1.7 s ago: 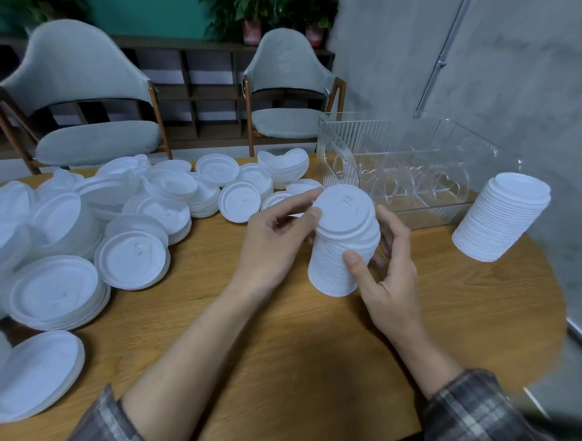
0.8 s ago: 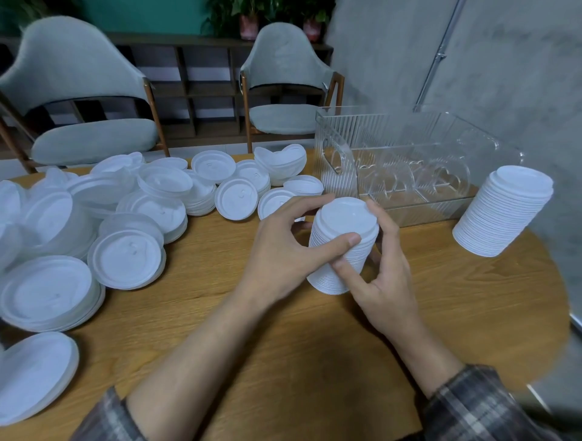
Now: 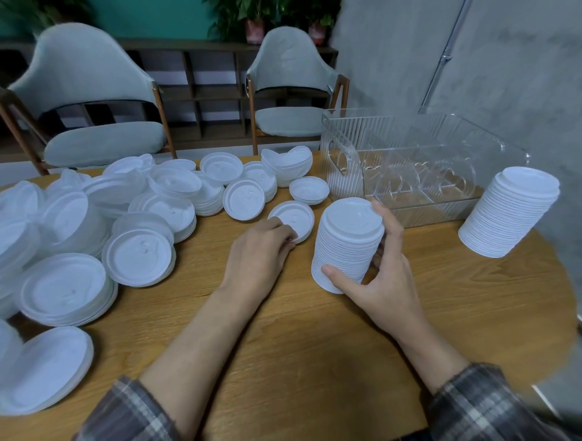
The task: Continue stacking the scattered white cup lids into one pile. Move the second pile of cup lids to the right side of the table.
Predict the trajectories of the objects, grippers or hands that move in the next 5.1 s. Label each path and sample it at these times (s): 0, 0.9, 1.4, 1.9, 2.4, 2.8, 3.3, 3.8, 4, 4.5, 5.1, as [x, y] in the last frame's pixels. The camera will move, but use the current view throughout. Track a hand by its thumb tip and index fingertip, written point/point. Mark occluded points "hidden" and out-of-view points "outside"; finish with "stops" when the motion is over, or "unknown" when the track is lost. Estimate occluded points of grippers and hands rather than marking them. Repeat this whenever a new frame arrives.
tall stack of white cup lids: [347, 245] [346, 245] [341, 248] [337, 245] [336, 245] [338, 244] [425, 247] [453, 227] [455, 224] stops
white cup lid: [292, 220] [281, 208] [338, 210] [339, 215] [337, 218] [338, 220] [448, 228] [477, 205] [479, 201] [483, 201] [487, 202]
left hand: [292, 242]/[292, 239] [296, 225]/[278, 222] [321, 207]/[319, 194] [350, 233]/[329, 194] [346, 236]/[327, 203] [332, 238]/[321, 199] [309, 261]/[310, 239] [303, 261]/[304, 241] [303, 261]/[304, 243] [298, 259]/[301, 242] [282, 259]/[289, 249]
right hand: [324, 270]/[370, 204] [334, 249]/[369, 204] [331, 245]/[378, 194] [332, 247]/[365, 200] [319, 262]/[361, 204] [308, 287]/[369, 203] [392, 289]/[473, 212] [421, 261]/[507, 192] [422, 256]/[510, 189] [424, 264]/[521, 199] [370, 304]/[388, 254]

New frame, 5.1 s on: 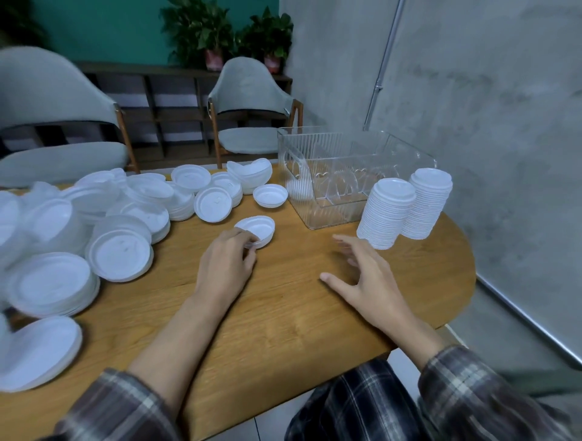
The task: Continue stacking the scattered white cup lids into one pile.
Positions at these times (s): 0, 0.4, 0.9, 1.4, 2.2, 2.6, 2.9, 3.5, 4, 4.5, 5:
white cup lid: [256, 228] [239, 228] [246, 214] [265, 232] [257, 249] [259, 250] [256, 250] [257, 249] [255, 253] [254, 250] [255, 247]
white cup lid: hidden hidden [226, 232] [235, 228] [245, 226] [248, 235] [251, 238] stops
left hand: [249, 250]/[255, 242] [238, 249]/[236, 243] [236, 220]/[232, 208] [239, 252]/[238, 240] [234, 237]/[229, 215] [255, 241]/[245, 224] [262, 241]/[249, 233] [265, 245]/[248, 235] [238, 228]/[230, 226] [217, 221]/[221, 210] [219, 218]/[209, 200]
right hand: [321, 275]/[333, 236] [261, 261]/[263, 229] [244, 239]/[256, 196] [260, 251]/[263, 217] [247, 262]/[254, 217] [247, 261]/[257, 218] [249, 264]/[257, 222] [254, 270]/[255, 228] [253, 266]/[256, 226] [251, 262]/[254, 225] [251, 259]/[258, 219]

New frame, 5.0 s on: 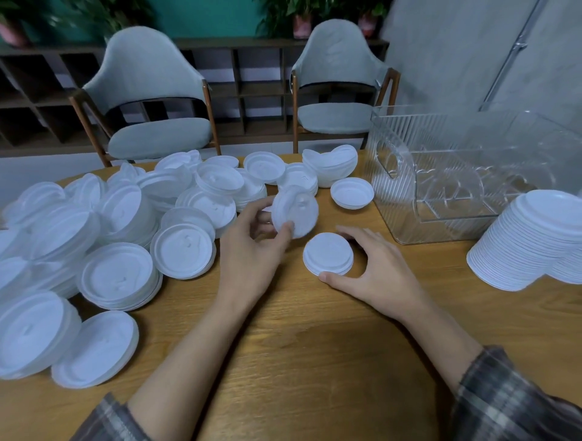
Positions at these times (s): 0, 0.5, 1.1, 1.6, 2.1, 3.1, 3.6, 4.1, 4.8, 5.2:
white cup lid: [295, 212] [327, 246] [325, 247] [325, 248] [326, 248] hidden hidden hidden hidden hidden
white cup lid: hidden [278, 214] [278, 214] [278, 214] [278, 214] [323, 235] [326, 246] [376, 253] stops
left hand: [289, 223]/[280, 200] [319, 247]/[318, 234] [308, 239]/[311, 231] [308, 234]/[312, 227] [311, 235]/[315, 232] [300, 232]/[306, 222] [309, 240]/[312, 233] [306, 232]/[308, 230] [340, 215]/[348, 194] [339, 216]/[340, 209]
right hand: [321, 276]/[335, 225] [320, 276]/[338, 219] [320, 276]/[337, 220] [320, 277]/[336, 221] [320, 273]/[334, 225] [320, 273]/[341, 215] [320, 277]/[338, 222] [330, 272]/[346, 221] [365, 278]/[380, 233] [362, 276]/[377, 234]

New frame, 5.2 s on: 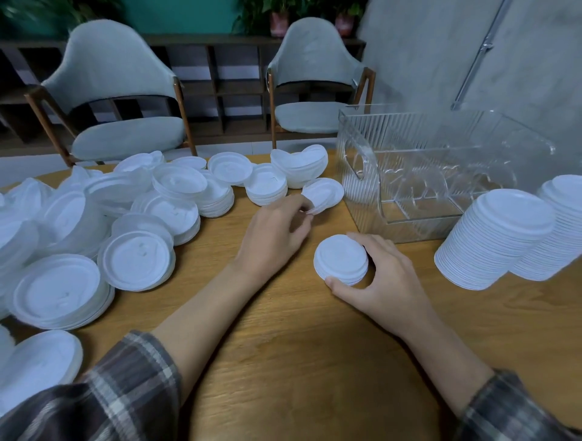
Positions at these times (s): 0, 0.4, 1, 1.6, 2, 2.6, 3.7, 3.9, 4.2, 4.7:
white cup lid: [317, 196] [327, 225] [337, 249] [339, 251] [343, 250] [343, 250] hidden hidden hidden hidden
white cup lid: [333, 192] [333, 192] [333, 192] [333, 192] [323, 194] [304, 202] [334, 250] stops
left hand: [306, 219]/[307, 211] [310, 235]/[309, 212] [337, 266]/[332, 225] [351, 271]/[331, 237] [314, 217]/[323, 199] [299, 215]/[297, 198] [324, 243]/[320, 235] [325, 245]/[321, 237] [299, 227]/[301, 215] [263, 215]/[274, 197]
right hand: [328, 280]/[344, 236] [325, 278]/[349, 223] [327, 273]/[345, 230] [325, 278]/[352, 225] [331, 275]/[354, 227] [331, 276]/[351, 227] [322, 277]/[352, 222] [323, 275]/[351, 220] [324, 274]/[344, 223] [325, 276]/[343, 225]

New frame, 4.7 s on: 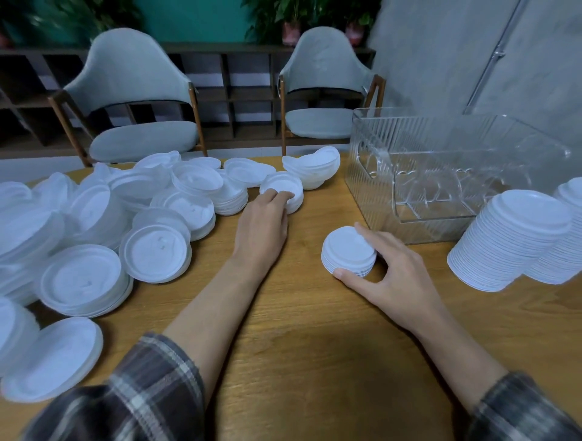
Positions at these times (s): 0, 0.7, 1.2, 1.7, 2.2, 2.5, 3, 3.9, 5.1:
white cup lid: [282, 188] [280, 212] [332, 241] [338, 248] [339, 249] [338, 250] [340, 250] [341, 250] hidden
white cup lid: hidden [285, 226] [282, 218] [282, 218] [282, 218] [282, 218] [282, 218] [289, 208] [339, 247]
left hand: [277, 213]/[288, 196] [281, 228]/[276, 209] [315, 234]/[314, 219] [347, 263]/[327, 225] [350, 264]/[329, 227] [349, 265]/[325, 226] [343, 268]/[324, 227] [289, 222]/[283, 212] [348, 262]/[328, 229]
right hand: [338, 273]/[355, 223] [331, 279]/[347, 229] [329, 282]/[351, 211] [328, 279]/[350, 215] [331, 277]/[352, 219] [329, 277]/[346, 222] [328, 282]/[343, 225] [329, 278]/[345, 223] [327, 279]/[348, 216]

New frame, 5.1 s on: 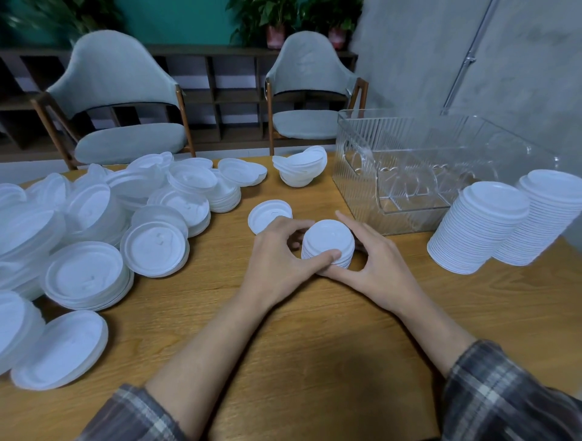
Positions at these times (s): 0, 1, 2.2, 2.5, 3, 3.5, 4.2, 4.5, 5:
white cup lid: [270, 216] [273, 214] [329, 239] [329, 240] [330, 239] [330, 239] hidden hidden hidden
white cup lid: hidden hidden [269, 220] [269, 220] [278, 221] [292, 212] [327, 232] stops
left hand: [337, 252]/[319, 223] [274, 234]/[276, 226] [315, 229]/[317, 214] [319, 233]/[317, 219] [280, 237]/[275, 236] [277, 208]/[278, 189] [315, 227]/[315, 218] [334, 247]/[319, 217] [334, 252]/[321, 220]

